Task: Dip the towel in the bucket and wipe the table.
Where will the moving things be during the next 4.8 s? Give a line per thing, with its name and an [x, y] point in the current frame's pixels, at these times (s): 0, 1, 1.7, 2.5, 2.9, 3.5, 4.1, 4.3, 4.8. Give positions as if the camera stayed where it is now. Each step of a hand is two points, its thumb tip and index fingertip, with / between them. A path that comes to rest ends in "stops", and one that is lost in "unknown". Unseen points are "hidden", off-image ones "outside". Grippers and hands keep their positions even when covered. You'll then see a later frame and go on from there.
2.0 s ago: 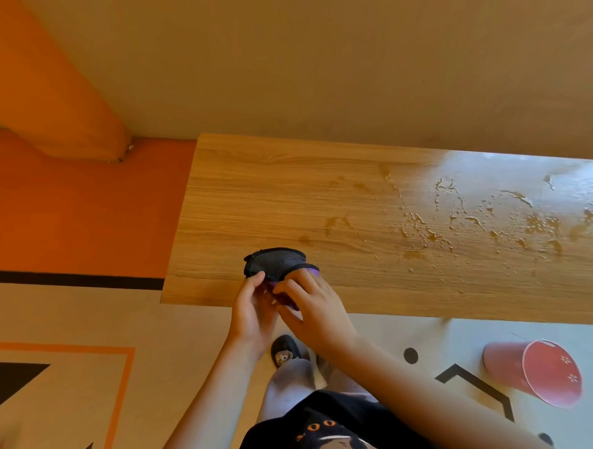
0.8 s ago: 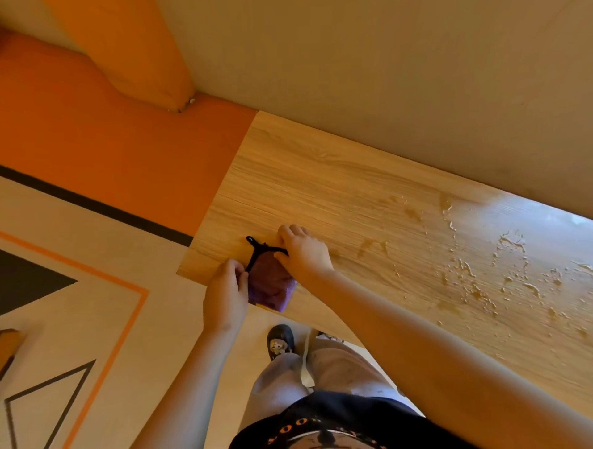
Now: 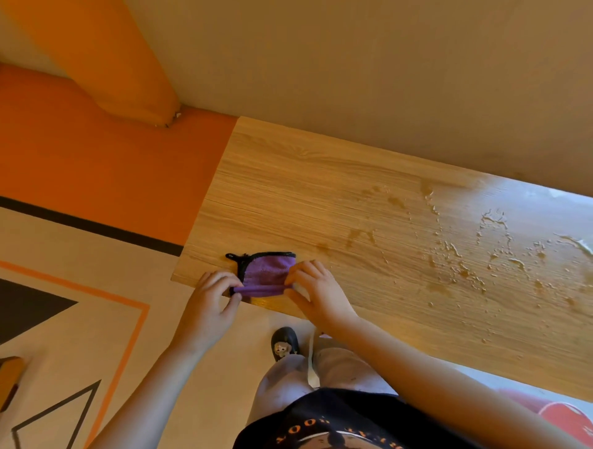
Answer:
purple towel with black trim: [265, 274] [276, 258] [299, 240] [259, 218] [233, 163] [266, 208] [322, 202] [291, 253] [366, 210]
left hand: [241, 293]/[244, 289] [236, 279]/[231, 266] [228, 263]/[227, 252] [200, 246]/[191, 233] [197, 244]/[192, 233] [197, 245]/[191, 233] [197, 246]/[189, 233] [196, 246]/[188, 232] [245, 228]/[241, 206]
right hand: [287, 288]/[286, 285] [258, 274]/[261, 258] [278, 251]/[280, 223] [242, 229]/[241, 204] [219, 173]/[215, 154] [249, 222]/[248, 199] [306, 211]/[309, 187] [273, 268]/[274, 239] [348, 215]/[355, 192]

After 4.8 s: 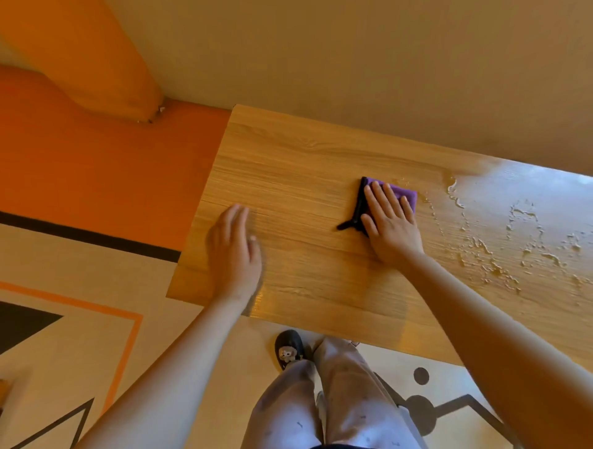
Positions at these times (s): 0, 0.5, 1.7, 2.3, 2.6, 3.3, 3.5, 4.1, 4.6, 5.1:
purple towel with black trim: [385, 206] [358, 275] [437, 163] [433, 161] [505, 184] [532, 210] [492, 226] [509, 266] [391, 290] [437, 301]
left hand: [250, 234]/[243, 208] [291, 221]/[290, 202] [291, 221]/[288, 202] [289, 222]/[288, 202] [290, 222]/[287, 203] [292, 223]/[286, 203] [293, 224]/[286, 203] [293, 224]/[287, 204] [291, 224]/[286, 204] [371, 264]/[374, 233]
right hand: [365, 213]/[371, 187] [343, 294]/[334, 263] [414, 165]/[429, 143] [410, 166]/[417, 142] [484, 184]/[503, 163] [509, 212]/[522, 189] [469, 228]/[482, 203] [485, 269]/[498, 244] [354, 297]/[376, 266] [411, 312]/[419, 281]

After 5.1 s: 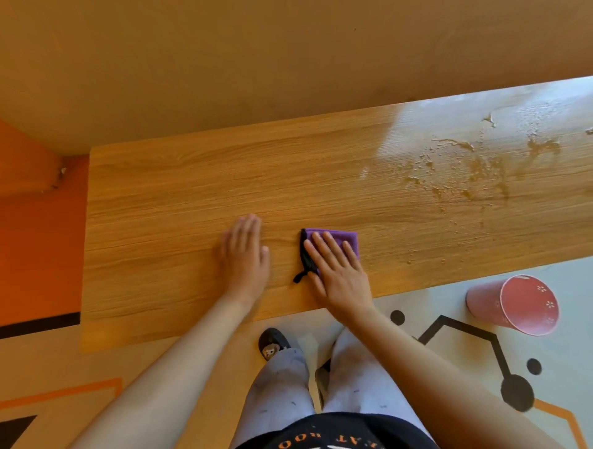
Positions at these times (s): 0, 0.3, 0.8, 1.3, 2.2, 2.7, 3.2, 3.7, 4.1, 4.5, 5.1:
purple towel with black trim: [330, 254] [443, 227] [378, 266] [456, 238] [419, 214] [500, 167] [386, 180] [492, 154] [367, 150] [467, 111] [410, 131]
left hand: [262, 245]/[255, 217] [315, 252]/[310, 228] [314, 252]/[310, 227] [315, 253]/[309, 229] [315, 252]/[306, 229] [315, 253]/[307, 230] [338, 208]/[326, 190] [340, 202]/[331, 184] [340, 203]/[331, 184] [341, 201]/[331, 184] [343, 199]/[329, 184]
right hand: [312, 272]/[311, 242] [422, 239]/[427, 213] [363, 287]/[359, 257] [429, 250]/[439, 225] [400, 233]/[396, 208] [472, 175]/[487, 154] [363, 194]/[368, 172] [466, 157]/[485, 142] [347, 163]/[349, 139] [446, 121]/[453, 101] [394, 145]/[391, 122]

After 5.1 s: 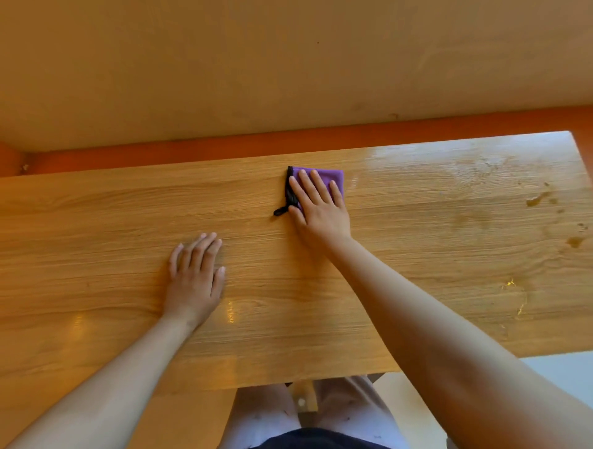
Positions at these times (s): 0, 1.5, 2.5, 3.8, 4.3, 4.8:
purple towel with black trim: [315, 189] [546, 159] [573, 157] [429, 214] [526, 185] [462, 254]
left hand: [221, 267]/[216, 244] [363, 218]/[359, 197] stops
right hand: [294, 205]/[296, 177] [508, 160]/[529, 143] [541, 154]/[561, 141] [401, 230]/[413, 202] [499, 195]/[510, 172] [441, 280]/[438, 248]

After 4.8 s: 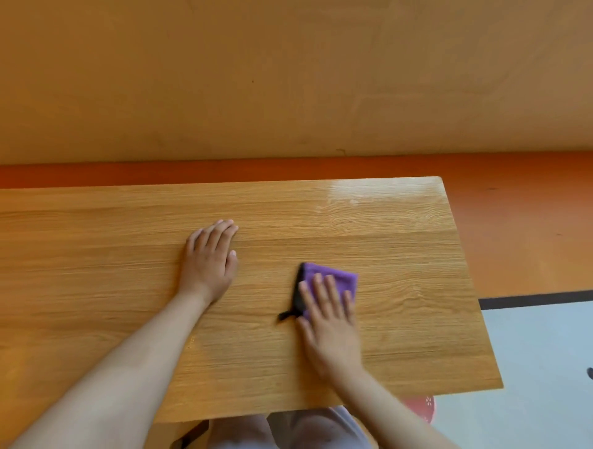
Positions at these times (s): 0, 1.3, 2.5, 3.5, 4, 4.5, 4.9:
purple towel with black trim: [325, 291] [433, 305] [196, 359] [458, 353] [454, 322] [230, 307] [205, 321]
left hand: [231, 252]/[233, 230] [255, 315]/[260, 292] [145, 373]/[155, 341] [146, 374]/[150, 342] [149, 372]/[149, 340] [146, 372]/[154, 341] [147, 361]/[154, 331]
right hand: [301, 317]/[305, 284] [413, 327]/[416, 293] [174, 397]/[173, 359] [431, 365]/[443, 334] [421, 323]/[444, 301] [218, 338]/[203, 306] [213, 357]/[222, 334]

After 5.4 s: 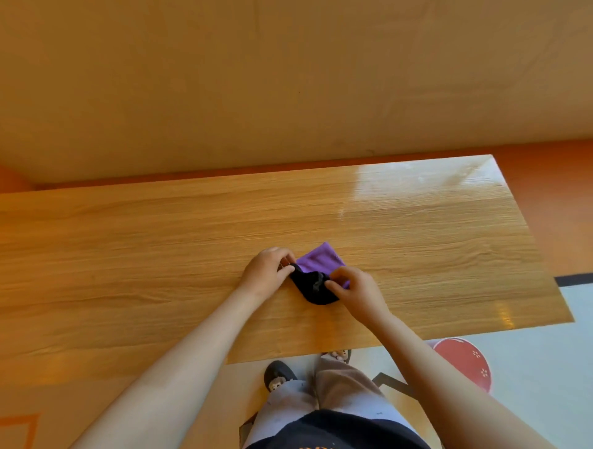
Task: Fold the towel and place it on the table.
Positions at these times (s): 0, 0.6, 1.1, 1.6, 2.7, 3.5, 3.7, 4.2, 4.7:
purple towel with black trim: [319, 273] [328, 262] [335, 233] [344, 217] [321, 210] [319, 233] [317, 230] [320, 245] [321, 250]
left hand: [292, 267]/[295, 263] [303, 224]/[302, 235] [320, 194]/[316, 203] [332, 207]/[344, 193] [307, 196]/[302, 192] [297, 196]/[296, 191] [290, 197]/[293, 193] [310, 274]/[312, 267] [294, 233]/[290, 219]
right hand: [327, 283]/[329, 283] [347, 230]/[331, 246] [361, 203]/[356, 203] [380, 189]/[374, 186] [348, 178]/[339, 177] [331, 186]/[321, 183] [327, 185]/[316, 184] [347, 267]/[340, 260] [334, 227]/[336, 216]

